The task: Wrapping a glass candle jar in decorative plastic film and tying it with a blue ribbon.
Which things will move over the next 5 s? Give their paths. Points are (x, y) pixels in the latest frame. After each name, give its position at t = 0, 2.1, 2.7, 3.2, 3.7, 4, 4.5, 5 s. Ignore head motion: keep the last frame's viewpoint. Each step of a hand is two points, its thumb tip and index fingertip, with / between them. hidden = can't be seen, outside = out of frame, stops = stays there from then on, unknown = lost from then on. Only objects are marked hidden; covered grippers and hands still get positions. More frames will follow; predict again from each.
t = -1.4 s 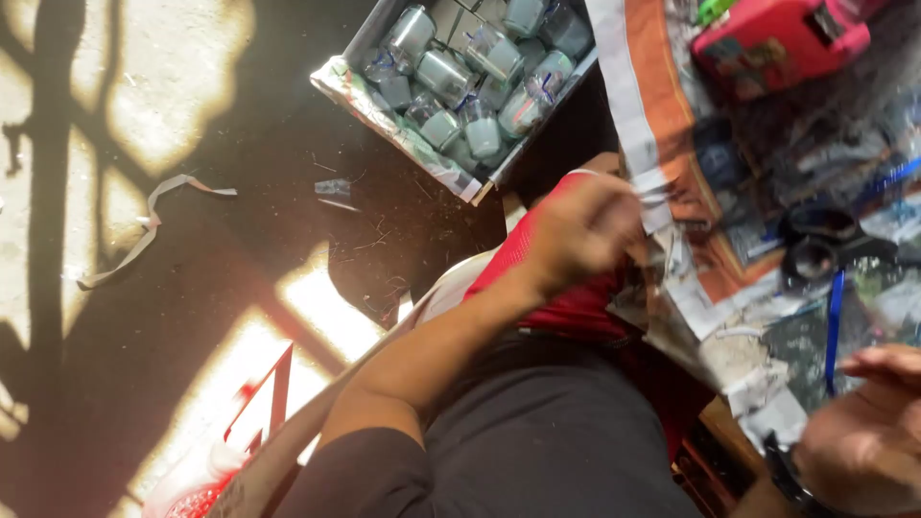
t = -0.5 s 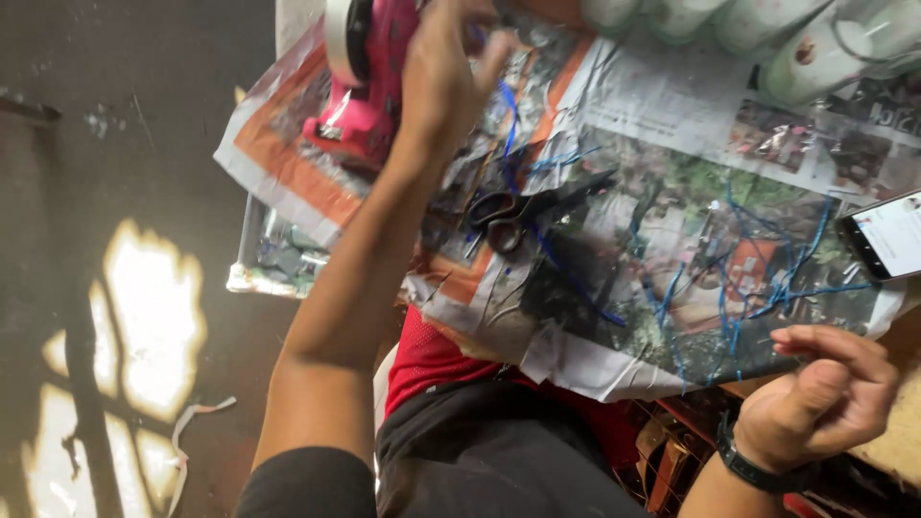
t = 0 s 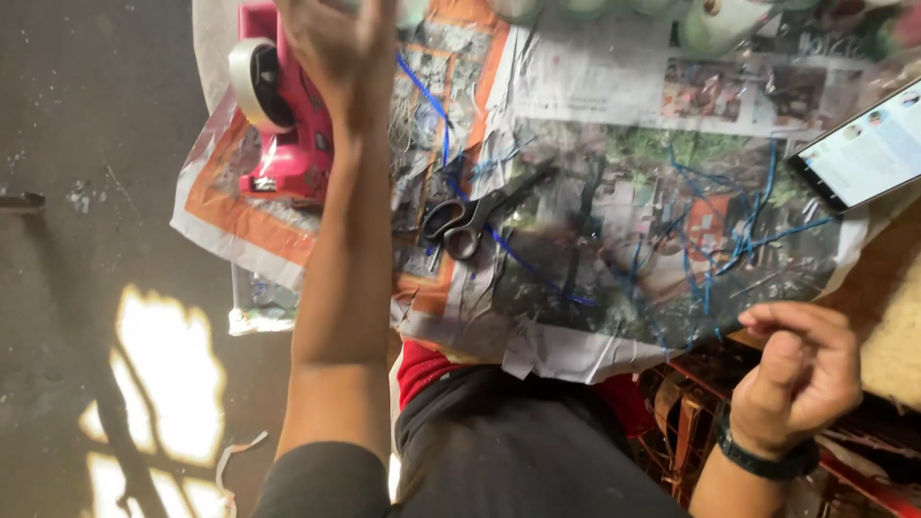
clear plastic film with pink dots: hidden (603, 272) (603, 272) (603, 272) (588, 260) (587, 264) stops
right hand: (781, 333)/(770, 309) (567, 158)/(584, 102) (508, 131)/(529, 149) (731, 269)/(737, 209) (586, 303)/(616, 224) (636, 279)/(634, 269) (616, 305)/(648, 223) (588, 321)/(593, 316)

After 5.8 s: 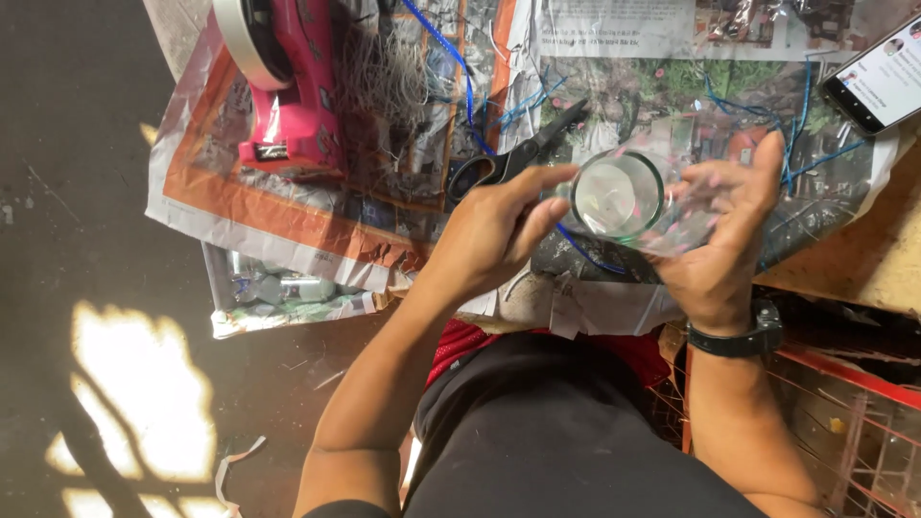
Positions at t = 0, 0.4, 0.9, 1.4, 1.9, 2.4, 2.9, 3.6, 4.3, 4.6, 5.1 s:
clear plastic film with pink dots: (665, 199) (661, 208) (653, 205) (657, 198) (628, 184) (627, 177) (622, 182) (629, 180) (622, 180) (619, 184) (646, 175)
left hand: (560, 204)/(571, 178) (558, 223)/(557, 160) (580, 243)/(586, 160) (599, 243)/(602, 149) (611, 197)/(604, 177) (609, 184)/(596, 192) (601, 196)/(596, 190) (604, 194)/(592, 184) (609, 180)/(593, 172) (604, 185)/(598, 180) (586, 184)/(620, 172)
right hand: (633, 221)/(775, 145) (613, 250)/(658, 162) (597, 255)/(633, 151) (607, 252)/(629, 144) (617, 175)/(621, 172) (644, 188)/(636, 164) (619, 190)/(616, 169) (633, 193)/(626, 166) (630, 195)/(613, 166) (611, 193)/(610, 163) (635, 176)/(622, 158)

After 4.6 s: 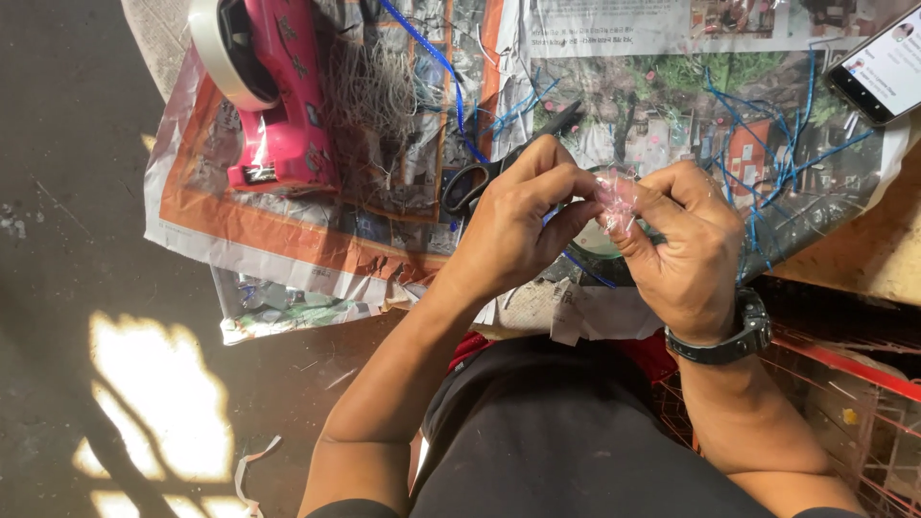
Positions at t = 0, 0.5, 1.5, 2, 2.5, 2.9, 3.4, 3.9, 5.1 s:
glass candle jar: (600, 223) (613, 219) (621, 254) (623, 247) (596, 248) (595, 278) (594, 271) (616, 219) (664, 310)
clear plastic film with pink dots: (616, 201) (643, 192) (615, 228) (625, 218) (637, 215) (627, 209) (621, 222) (660, 187) (712, 259)
left hand: (600, 204)/(594, 198) (581, 203)/(616, 191) (632, 197)/(632, 94) (629, 195)/(622, 108) (526, 154)/(507, 163) (635, 178)/(612, 175) (639, 191)/(612, 189) (566, 158)/(563, 156) (602, 271)/(584, 268)
right hand: (608, 211)/(606, 179) (632, 194)/(619, 172) (623, 232)/(619, 225) (618, 235)/(611, 213) (635, 227)/(615, 204) (616, 230)/(617, 241) (605, 225)/(618, 231) (641, 184)/(627, 180) (721, 264)/(679, 280)

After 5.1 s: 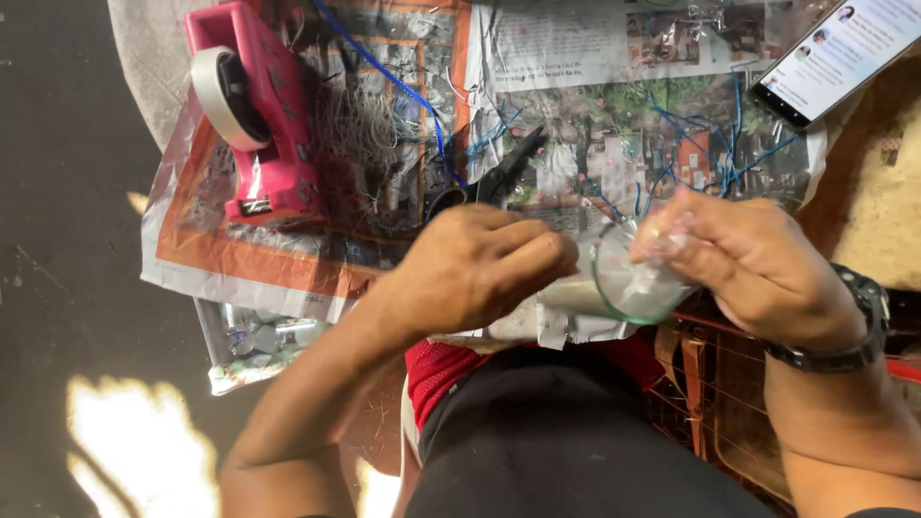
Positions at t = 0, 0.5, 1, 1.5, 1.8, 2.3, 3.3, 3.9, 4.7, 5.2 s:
glass candle jar: (619, 278) (575, 235) (579, 235) stops
clear plastic film with pink dots: (662, 242) (600, 188) (600, 185) (588, 198) (603, 202) (603, 191) (601, 196) (588, 198) (596, 208) (600, 214)
left hand: (568, 259)/(553, 258) (563, 213)/(546, 227) (602, 236)/(603, 238) (581, 257)/(579, 268) (595, 265)/(574, 267) (616, 264)/(592, 265) (593, 263)/(588, 261) (557, 191)/(552, 177) (611, 222)/(605, 218) (604, 198)/(605, 197)
right hand: (670, 246)/(639, 266) (591, 195)/(579, 215) (591, 195)/(589, 217) (589, 189)/(594, 195) (610, 219)/(583, 198) (592, 207)/(572, 207) (629, 246)/(610, 234) (600, 217)/(588, 212) (591, 198)/(597, 215) (595, 204)/(598, 211)

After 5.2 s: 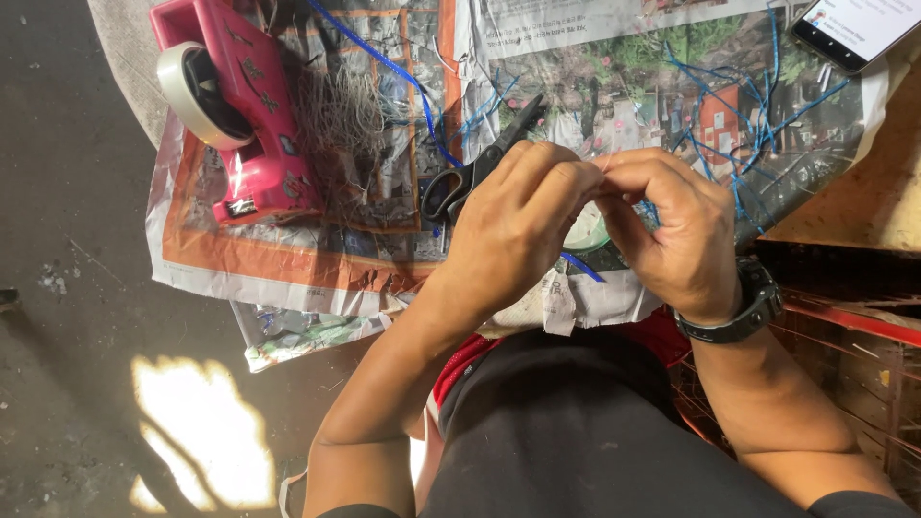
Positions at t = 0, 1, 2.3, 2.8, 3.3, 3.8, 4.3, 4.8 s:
clear plastic film with pink dots: (597, 194) (586, 178) (601, 189) (601, 189) (589, 179) (584, 182) (577, 181) (579, 176)
thin white string: hidden hidden (541, 203) (586, 208) (622, 226) (586, 211) (549, 196) hidden
left hand: (597, 178)/(598, 177) (579, 188)/(581, 195) (475, 181)/(488, 173) (562, 175)/(558, 180) (547, 196)/(556, 199) (573, 212)/(574, 212) (509, 187)/(521, 178) (564, 211)/(563, 211)
right hand: (593, 183)/(597, 190) (592, 203)/(602, 200) (623, 242)/(618, 244) (620, 237)/(617, 244) (646, 228)/(639, 234) (635, 209)/(610, 195) (572, 195)/(577, 199) (576, 189)/(582, 195)

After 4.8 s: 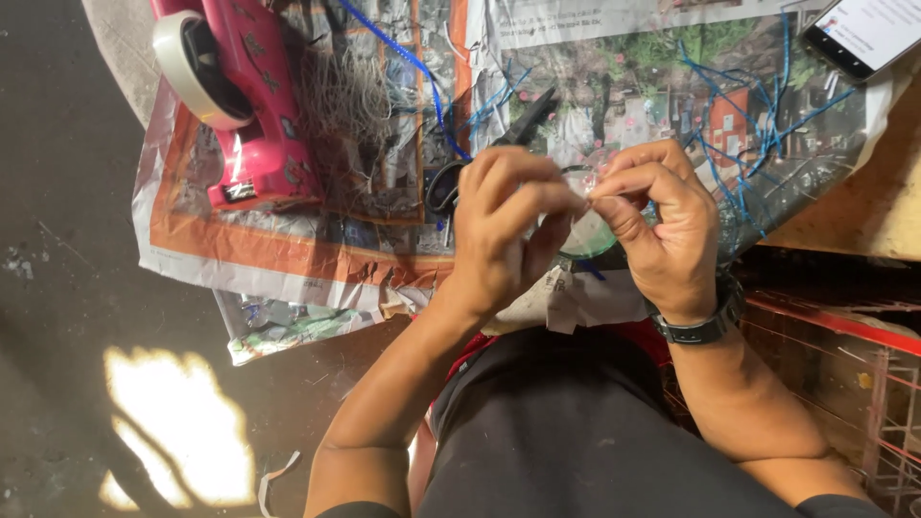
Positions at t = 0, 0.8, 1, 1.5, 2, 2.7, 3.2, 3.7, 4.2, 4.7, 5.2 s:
black-handled scissors: (511, 138) (511, 138) (511, 138) (511, 138) (511, 138) (499, 158) (452, 192) (458, 224) (520, 220) (469, 184) (440, 227)
thin white string: hidden hidden hidden hidden (612, 224) (609, 220) (606, 211) (604, 202) (614, 203) (709, 168) hidden
left hand: (583, 210)/(581, 209) (603, 188)/(598, 188) (588, 197)/(583, 196) (592, 192)/(581, 195) (573, 175)/(543, 178) (472, 190)/(460, 173) (438, 249)/(459, 214) (472, 296)/(475, 212) (467, 229)/(515, 186) (433, 222)/(432, 193) (400, 269)/(400, 270)
right hand: (591, 188)/(596, 194) (597, 193)/(602, 196) (599, 189)/(604, 197) (579, 205)/(608, 204) (634, 236)/(638, 230) (634, 230)/(639, 227) (534, 188)/(541, 181) (627, 207)/(655, 191) (632, 210)/(648, 201) (745, 175)/(745, 155) (564, 265)/(632, 153)

